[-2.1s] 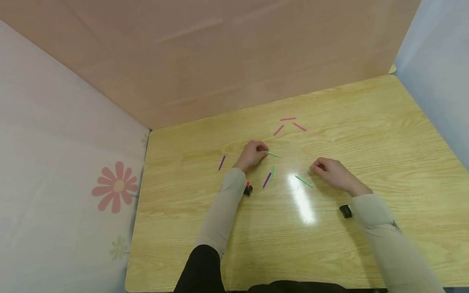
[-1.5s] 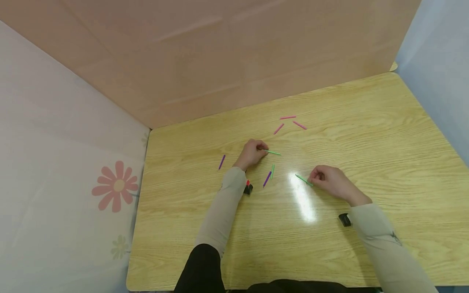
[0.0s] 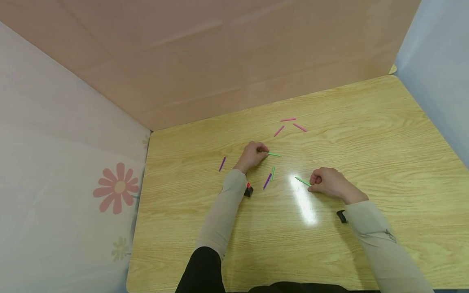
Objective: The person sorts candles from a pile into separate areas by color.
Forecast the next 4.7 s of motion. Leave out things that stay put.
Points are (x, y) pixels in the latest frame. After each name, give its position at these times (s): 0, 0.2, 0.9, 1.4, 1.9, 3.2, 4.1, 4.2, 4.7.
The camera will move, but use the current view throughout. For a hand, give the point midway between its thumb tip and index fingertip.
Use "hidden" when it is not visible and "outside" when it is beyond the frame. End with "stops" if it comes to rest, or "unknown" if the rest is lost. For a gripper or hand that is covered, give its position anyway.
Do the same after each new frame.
green candle: (303, 181) (303, 181) (302, 183) (302, 184) (302, 184) (309, 169) (314, 153) (314, 151) (312, 145)
right hand: (316, 190) (316, 190) (316, 191) (316, 191) (316, 191) (321, 175) (327, 157) (326, 155) (325, 149)

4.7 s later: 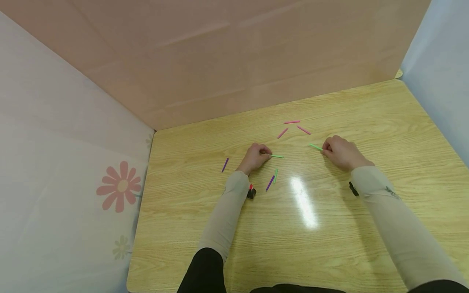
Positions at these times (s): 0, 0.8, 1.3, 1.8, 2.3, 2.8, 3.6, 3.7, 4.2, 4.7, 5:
right hand: (329, 152) (327, 149) (327, 148) (327, 148) (327, 147) (326, 148) (324, 147) (320, 146) (296, 161) (283, 170) (282, 172)

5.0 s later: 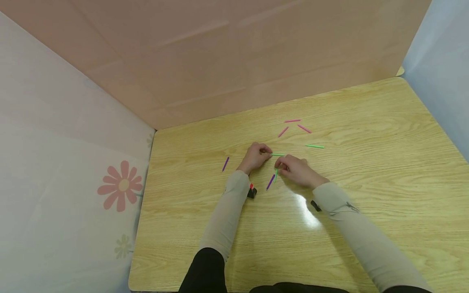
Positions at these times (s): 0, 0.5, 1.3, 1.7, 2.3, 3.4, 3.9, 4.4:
green candle: (277, 175) (276, 175) (274, 175) (274, 176) (275, 177) (308, 162) (323, 158) (327, 158)
purple candle: (271, 181) (271, 181) (255, 177) hidden hidden hidden hidden hidden
purple candle: (270, 181) (270, 181) (254, 177) hidden hidden hidden hidden hidden
right hand: (282, 171) (282, 171) (283, 174) (284, 175) (285, 176) (320, 163) (337, 160) (341, 161)

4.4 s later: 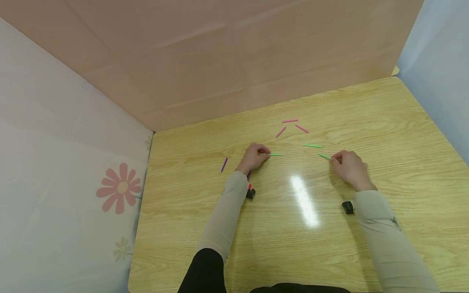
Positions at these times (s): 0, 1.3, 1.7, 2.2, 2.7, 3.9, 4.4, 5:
green candle: (275, 155) (275, 154) (274, 154) (275, 155) (275, 154) (274, 157) (282, 160) (292, 159)
left hand: (274, 155) (274, 155) (274, 155) (274, 155) (274, 155) (269, 160) (281, 167) (291, 166)
right hand: (339, 160) (333, 165) stops

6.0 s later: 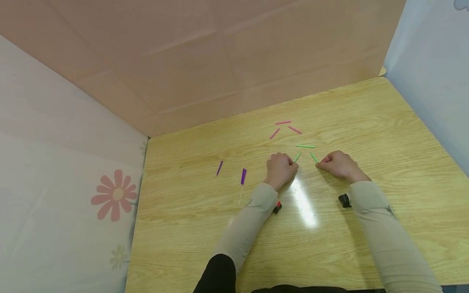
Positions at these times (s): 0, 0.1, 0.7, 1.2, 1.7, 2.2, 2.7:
left hand: (298, 167) (299, 167) (301, 169) (300, 170) (301, 169) (293, 166) (253, 167)

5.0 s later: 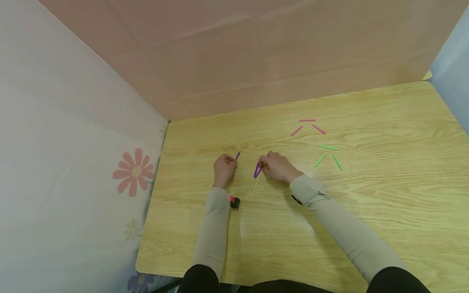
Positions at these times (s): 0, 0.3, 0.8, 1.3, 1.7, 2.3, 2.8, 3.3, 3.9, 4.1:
purple candle: (259, 171) (259, 172) (264, 176) (265, 177) (265, 177) (265, 177) (267, 173) (274, 162) (284, 149) (285, 146)
purple candle: (256, 170) (252, 168) (245, 167) stops
right hand: (266, 169) (267, 172) (274, 178) (277, 180) (277, 180) (277, 180) (278, 176) (286, 164) (296, 152) (297, 148)

